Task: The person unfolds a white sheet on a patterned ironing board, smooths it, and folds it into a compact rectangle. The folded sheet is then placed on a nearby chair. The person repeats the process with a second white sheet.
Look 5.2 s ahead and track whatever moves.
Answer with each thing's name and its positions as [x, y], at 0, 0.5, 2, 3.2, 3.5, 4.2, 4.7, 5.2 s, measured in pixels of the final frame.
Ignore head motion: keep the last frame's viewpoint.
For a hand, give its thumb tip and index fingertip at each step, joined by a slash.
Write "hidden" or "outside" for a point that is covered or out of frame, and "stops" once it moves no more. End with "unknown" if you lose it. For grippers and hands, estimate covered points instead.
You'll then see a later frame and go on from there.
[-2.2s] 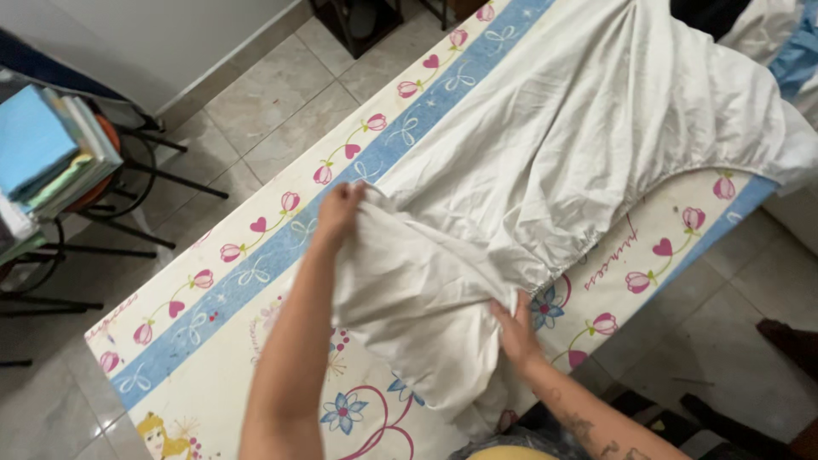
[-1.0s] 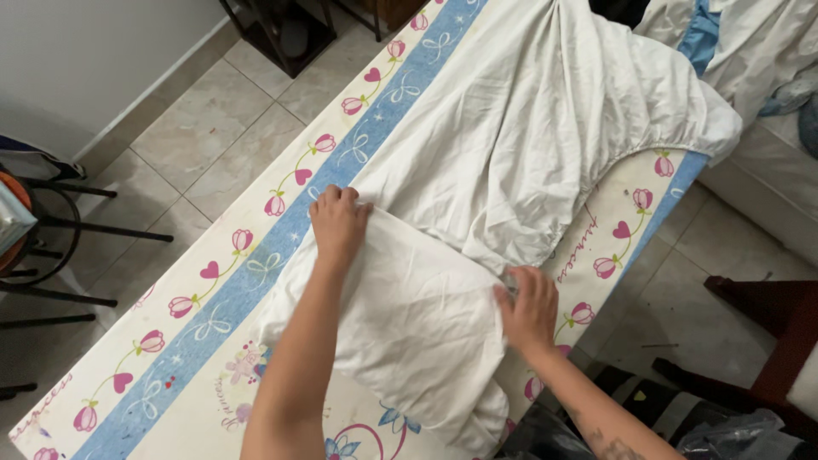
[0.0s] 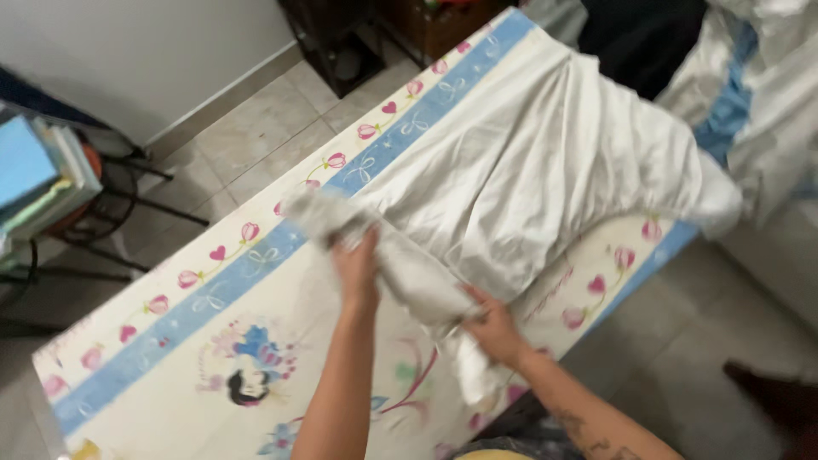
white fitted sheet: [505, 211] [567, 170] [520, 147] [520, 136] [524, 141] [528, 157] [544, 155] [566, 153]
left hand: [373, 228]/[344, 220] [506, 241]/[474, 232] [558, 213]/[540, 198] [366, 152]/[367, 161] [418, 149]/[400, 144] [452, 229]/[431, 247] [541, 211]/[512, 205] [673, 189]/[666, 197]
right hand: [463, 323]/[460, 287] [586, 272]/[567, 239] [461, 115]/[462, 109] [528, 272]/[490, 273] [466, 169]/[451, 147] [518, 196]/[505, 167] [653, 199]/[647, 193] [694, 141]/[689, 135]

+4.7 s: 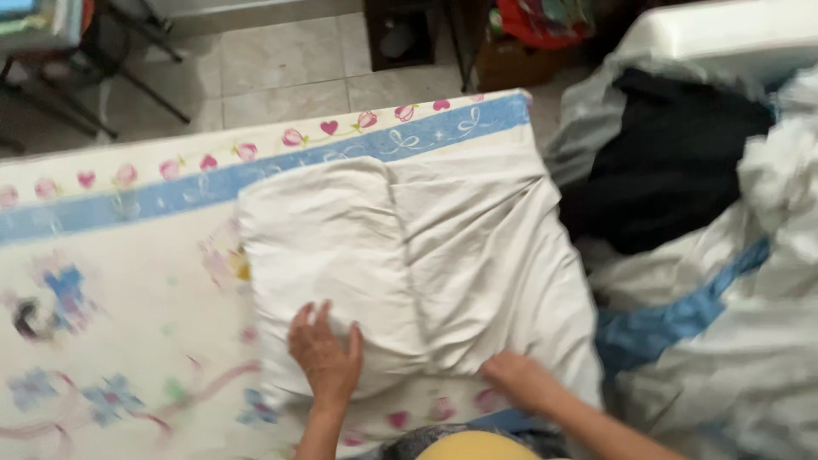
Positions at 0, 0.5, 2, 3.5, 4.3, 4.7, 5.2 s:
white fitted sheet: [415, 275] [434, 283] [497, 261] [499, 215] [513, 237] [514, 236] [564, 234]
left hand: [355, 331]/[327, 309] [520, 384]/[515, 386] [677, 395]/[673, 406] [662, 322]/[646, 328] [667, 314]/[642, 321] [720, 286]/[679, 292] [664, 308]/[610, 309]
right hand: [492, 382]/[493, 372] [555, 359]/[554, 350] [598, 167]/[598, 166] [629, 139]/[615, 145] [663, 154]/[639, 158] [704, 182]/[660, 176] [677, 172]/[642, 184]

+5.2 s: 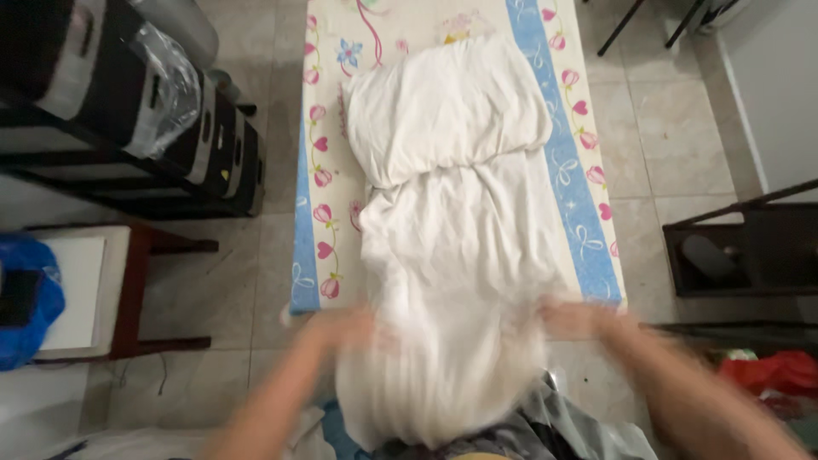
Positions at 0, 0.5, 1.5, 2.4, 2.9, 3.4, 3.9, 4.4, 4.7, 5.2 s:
white fitted sheet: [450, 236] [416, 54] [414, 49] outside [429, 88] [419, 107] [422, 114] [420, 125] [419, 117] [417, 106]
left hand: [383, 279]/[384, 265] [321, 156]/[328, 170] [345, 147]/[332, 150] [352, 84]/[350, 58] [352, 195]/[359, 194] [365, 163]/[346, 163] [341, 118]/[325, 125] [330, 103]/[332, 111] [353, 98]/[337, 111] [356, 117]/[342, 132]
right hand: [508, 316]/[499, 305] [512, 172]/[502, 164] [533, 167]/[554, 160] [542, 95]/[540, 82] [548, 183]/[544, 199] [522, 167]/[526, 177] [500, 125]/[519, 115] [507, 94]/[511, 105] [486, 88]/[501, 90] [480, 118]/[492, 127]

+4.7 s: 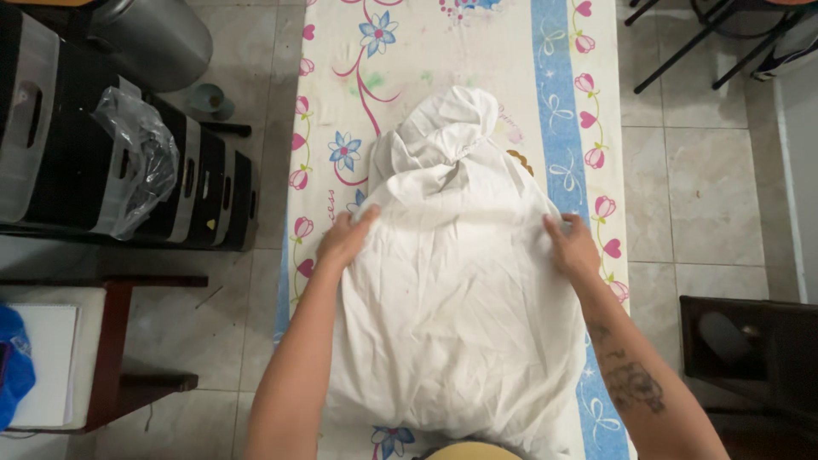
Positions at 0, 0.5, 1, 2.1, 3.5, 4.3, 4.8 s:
white fitted sheet: [456, 281] [456, 280] [492, 232] [459, 330] [464, 322] [460, 340] [457, 332]
left hand: [371, 219]/[349, 223] [372, 258]/[353, 254] [341, 259]/[346, 227] [374, 294]/[375, 289] [385, 256]/[375, 257] [405, 298]/[395, 277] [421, 319]/[398, 279]
right hand: [548, 224]/[565, 221] [535, 269]/[547, 264] [633, 282]/[639, 245] [515, 283]/[536, 252] [526, 236]/[539, 226] [499, 313]/[507, 291] [506, 319]/[535, 282]

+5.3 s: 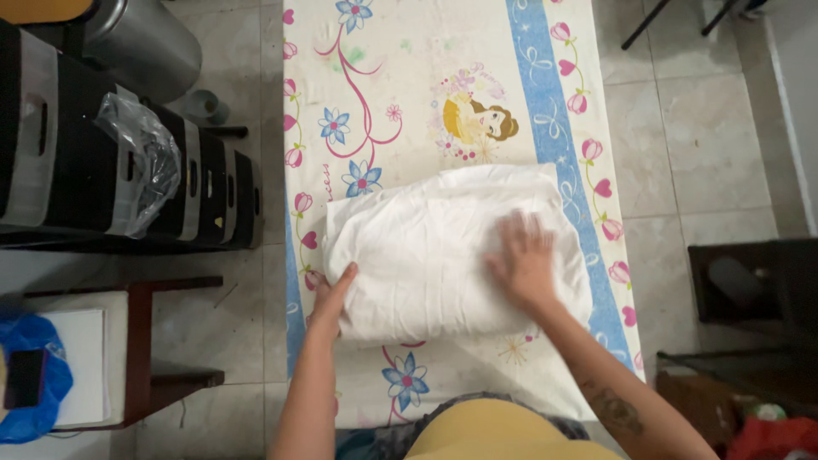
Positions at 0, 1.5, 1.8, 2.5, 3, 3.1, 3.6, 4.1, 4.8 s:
white fitted sheet: [450, 253] [502, 251] [504, 253] [488, 249] [535, 268] [568, 265] [703, 215] outside outside
left hand: [353, 265]/[325, 267] [511, 219]/[509, 189] [534, 221]/[524, 186] [533, 206]/[506, 160] [588, 207]/[553, 192] [626, 200]/[587, 188] [707, 150]/[664, 149] outside outside
right hand: [487, 254]/[503, 216] [547, 289]/[563, 297] [570, 282]/[579, 279] [523, 270]/[563, 249] [581, 288]/[555, 280] [623, 271]/[587, 256] [742, 207]/[727, 199] outside/[763, 7] outside

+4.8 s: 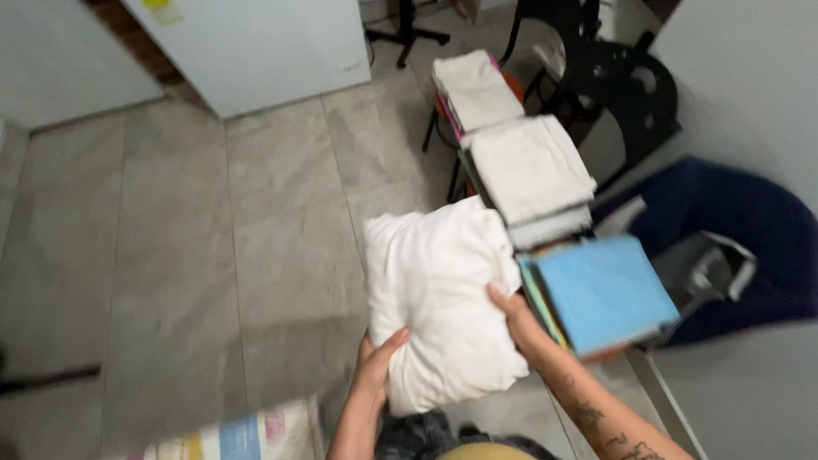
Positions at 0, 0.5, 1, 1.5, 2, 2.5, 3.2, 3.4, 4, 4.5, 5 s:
white fitted sheet: [442, 304] [438, 255] [410, 305] outside outside outside hidden hidden hidden hidden hidden
left hand: [409, 332]/[402, 313] [399, 257]/[394, 251] [372, 294]/[361, 244] [330, 413]/[329, 414] outside outside outside outside outside outside unknown
right hand: [489, 283]/[484, 289] [457, 250]/[472, 256] [424, 311]/[427, 297] outside/[396, 441] outside outside outside outside outside outside unknown

